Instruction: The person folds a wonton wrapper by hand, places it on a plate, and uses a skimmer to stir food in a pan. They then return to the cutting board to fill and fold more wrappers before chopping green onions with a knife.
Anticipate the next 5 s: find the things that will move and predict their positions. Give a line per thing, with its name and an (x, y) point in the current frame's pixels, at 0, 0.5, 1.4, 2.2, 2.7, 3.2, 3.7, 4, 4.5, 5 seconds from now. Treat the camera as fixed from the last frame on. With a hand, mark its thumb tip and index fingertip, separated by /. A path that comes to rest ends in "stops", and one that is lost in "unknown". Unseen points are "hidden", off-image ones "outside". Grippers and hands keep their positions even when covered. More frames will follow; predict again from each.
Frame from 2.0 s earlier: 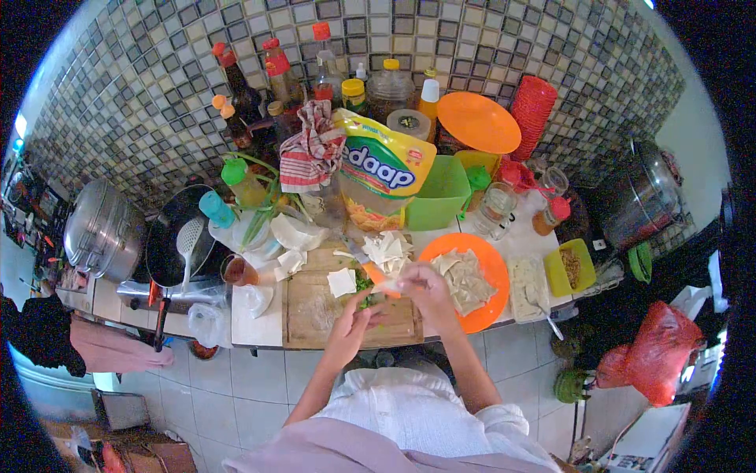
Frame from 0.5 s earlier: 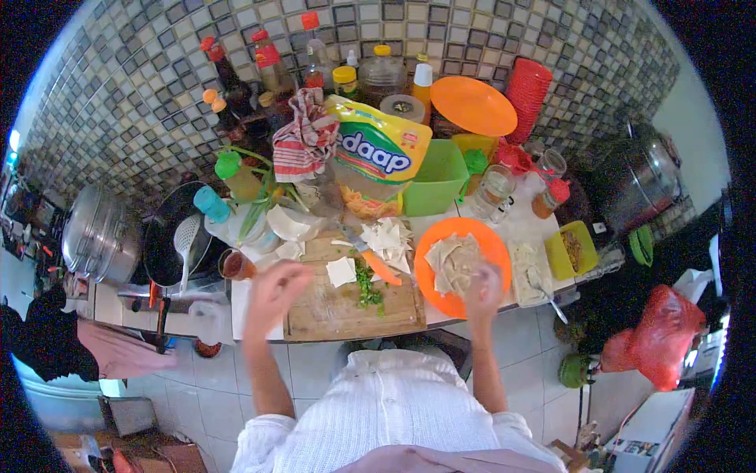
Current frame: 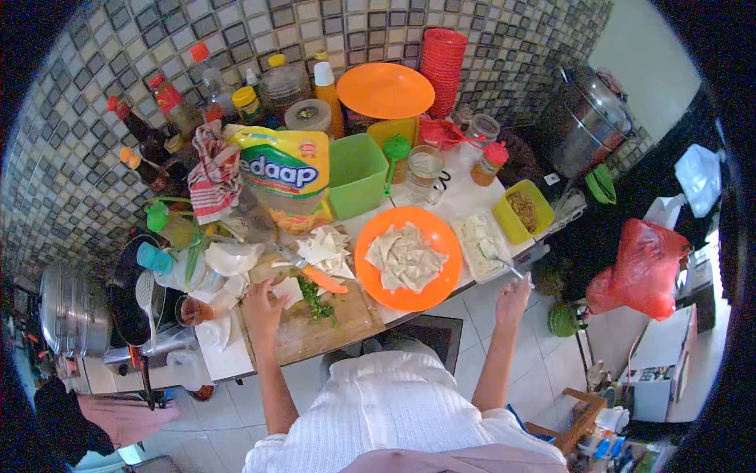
metal spoon: (504, 263) (503, 254) (492, 267) (457, 267) (402, 312) (392, 316) (506, 259) (501, 270) (494, 269) (468, 284)
white wonton wrapper: (287, 291) (290, 293) (294, 295) (370, 293) (370, 299) (366, 298) (364, 305) (363, 311) (374, 310) (384, 310)
left hand: (288, 299)/(272, 280) (278, 293)/(272, 289) (287, 305)/(288, 298) (362, 307)/(364, 300) (363, 313)/(365, 296) (361, 312)/(363, 296) (350, 315)/(358, 307) (340, 313)/(353, 309) unknown
right hand: (524, 277)/(522, 275) (508, 263)/(506, 256) (525, 272)/(512, 272) (519, 279)/(505, 275) (430, 350)/(430, 335) (419, 360)/(421, 343) (545, 278)/(533, 270) (520, 275)/(513, 271) (521, 271)/(513, 271) (532, 290)/(516, 287)

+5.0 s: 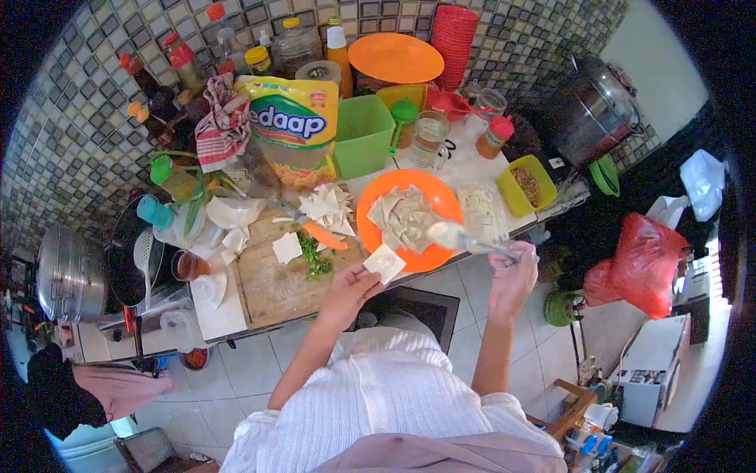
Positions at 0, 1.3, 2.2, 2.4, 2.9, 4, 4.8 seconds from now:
metal spoon: (470, 242) (496, 239) (496, 239) (496, 239) (496, 239) (496, 239) (497, 230)
white wonton wrapper: (384, 264) (385, 274) (383, 274) (384, 274) (377, 278) hidden hidden
left hand: (375, 273)/(379, 264) (360, 270)/(374, 259) (381, 284)/(381, 265) (376, 282)/(381, 267) (371, 283)/(378, 274) (284, 242)/(275, 229) (272, 248)/(270, 247)
right hand: (535, 252)/(518, 249) (426, 284)/(427, 275) (392, 271)/(400, 258) (393, 270)/(400, 267) (385, 276)/(393, 274) (457, 258)/(454, 257) (518, 249)/(513, 242)

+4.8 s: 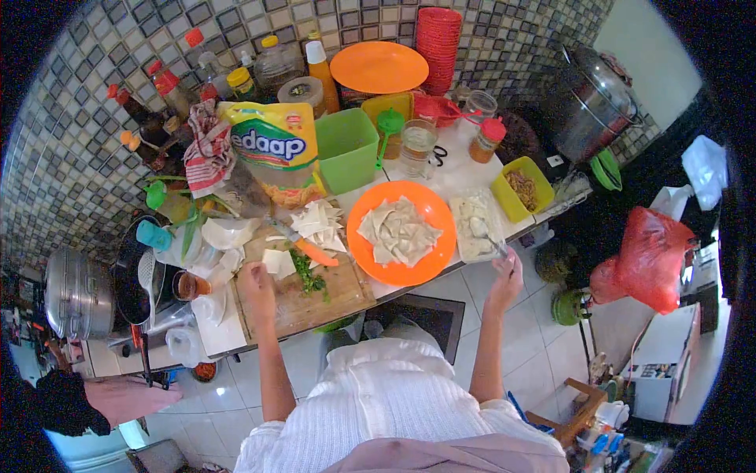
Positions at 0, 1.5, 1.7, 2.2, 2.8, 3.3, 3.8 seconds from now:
metal spoon: (489, 239) (481, 227) (424, 255) (405, 281) (439, 262) (483, 253) (483, 253)
white wonton wrapper: (273, 260) (344, 267) (369, 268) (365, 271) (364, 274) (364, 282) (368, 295)
left hand: (265, 267)/(263, 266) (335, 279)/(336, 266) (361, 281)/(364, 266) (357, 283)/(361, 267) (359, 286)/(364, 272) (341, 281)/(358, 274) (345, 291)/(357, 282)
right hand: (512, 257)/(508, 250) (526, 256)/(509, 246) (499, 275)/(475, 266) (472, 318)/(456, 301) (520, 293)/(498, 279) (498, 270)/(511, 260) (389, 306)/(387, 307)

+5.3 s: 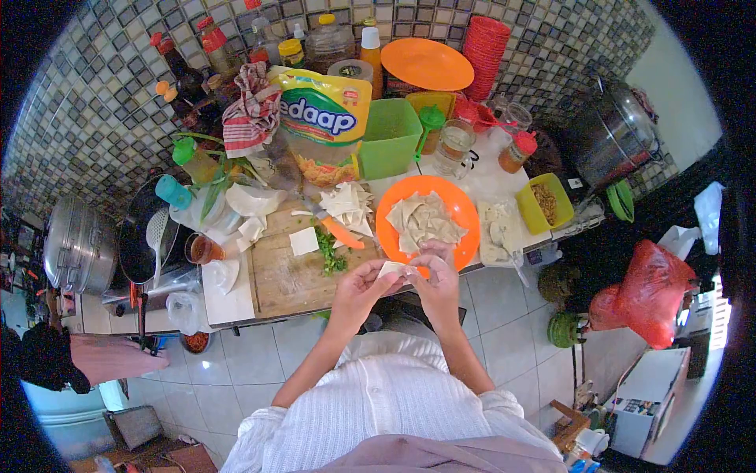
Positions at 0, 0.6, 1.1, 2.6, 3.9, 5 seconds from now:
white wonton wrapper: (393, 271) (433, 266) (439, 260) hidden hidden hidden
white wonton wrapper: (304, 241) (304, 241) hidden (303, 235) (336, 253) (372, 268)
left hand: (391, 275)/(396, 264) (330, 202)/(332, 197) (340, 217)/(338, 202) (309, 246)/(295, 235) (326, 259)/(328, 247) (363, 273)/(366, 261)
right hand: (407, 272)/(411, 266) (425, 269)/(427, 266) (436, 266)/(438, 261) (524, 264)/(524, 256) (534, 271)/(525, 263) (539, 273)/(532, 266)

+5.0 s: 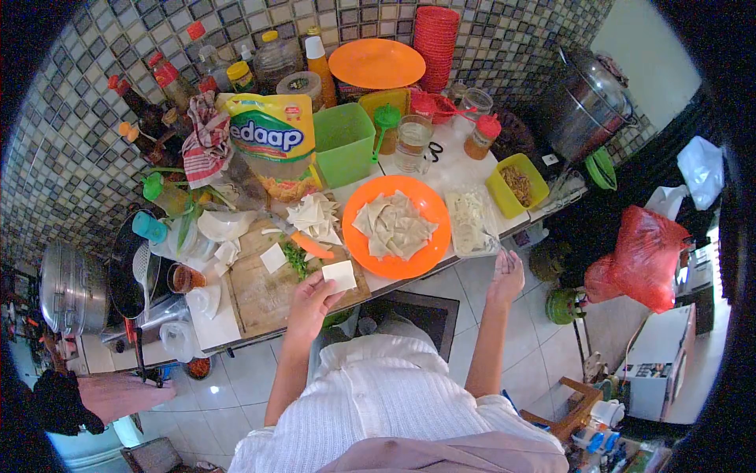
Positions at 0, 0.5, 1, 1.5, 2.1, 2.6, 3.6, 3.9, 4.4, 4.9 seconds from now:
metal spoon: (495, 241) (502, 234) (497, 250) (488, 239) (421, 275) (420, 275) (483, 249) stops
white wonton wrapper: (339, 277) (381, 276) (377, 280) (379, 276) (381, 274) (376, 274) (353, 279) (349, 285) (342, 285) (342, 279)
left hand: (331, 283)/(334, 270) (373, 281)/(379, 268) (370, 285)/(376, 271) (371, 282)/(378, 268) (376, 286)/(380, 263) (370, 287)/(373, 264) (330, 276)/(336, 268) (329, 286)/(334, 275) (345, 293)/(330, 277) (332, 285)/(330, 272)
right hand: (518, 257)/(510, 251) (527, 255)/(518, 247) (521, 267)/(513, 261) (526, 262)/(516, 255) (476, 287)/(456, 284) (468, 304)/(451, 296) (384, 299)/(381, 292) (369, 296)/(369, 289) (360, 286)/(367, 277) (359, 278)/(362, 278)

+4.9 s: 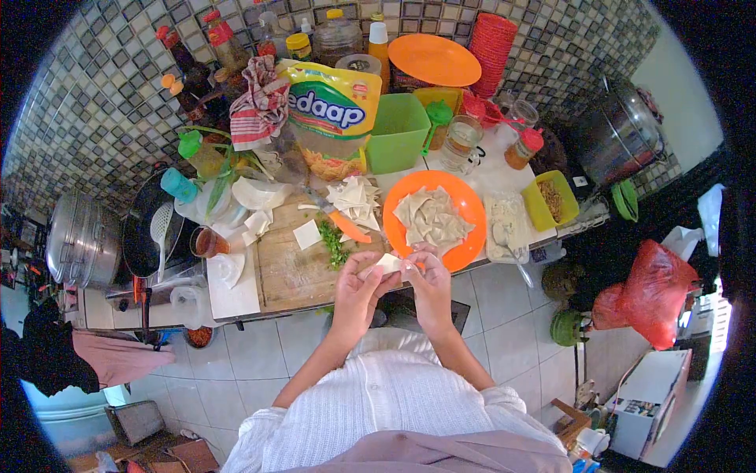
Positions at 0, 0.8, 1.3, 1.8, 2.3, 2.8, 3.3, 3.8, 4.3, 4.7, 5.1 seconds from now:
metal spoon: (515, 257) (515, 257) (515, 257) (515, 257) (524, 241) (523, 248) (514, 249) (522, 246) (447, 268) (439, 273) (445, 267)
white wonton wrapper: (387, 264) (370, 231) hidden hidden hidden hidden hidden hidden hidden hidden hidden
white wonton wrapper: (307, 234) (307, 234) (307, 234) (290, 224) (311, 241) (318, 248) (325, 248) (353, 253) (409, 258) stops
left hand: (378, 268)/(375, 255) (337, 265)/(336, 252) (307, 241)/(299, 218) (291, 226)/(289, 223) (309, 249)/(304, 236) (316, 255)/(313, 241) (324, 254)/(322, 242) (347, 259)/(349, 245) (402, 270)/(405, 249) stops
right hand: (404, 265)/(406, 265) (380, 232)/(382, 226) (371, 210)/(368, 198) (505, 272)/(501, 274) (534, 253)/(530, 248) (535, 258)/(531, 251) (540, 257)/(528, 254) (545, 262)/(539, 260) (498, 289)/(479, 280) (482, 309)/(470, 297) (499, 294)/(476, 286)

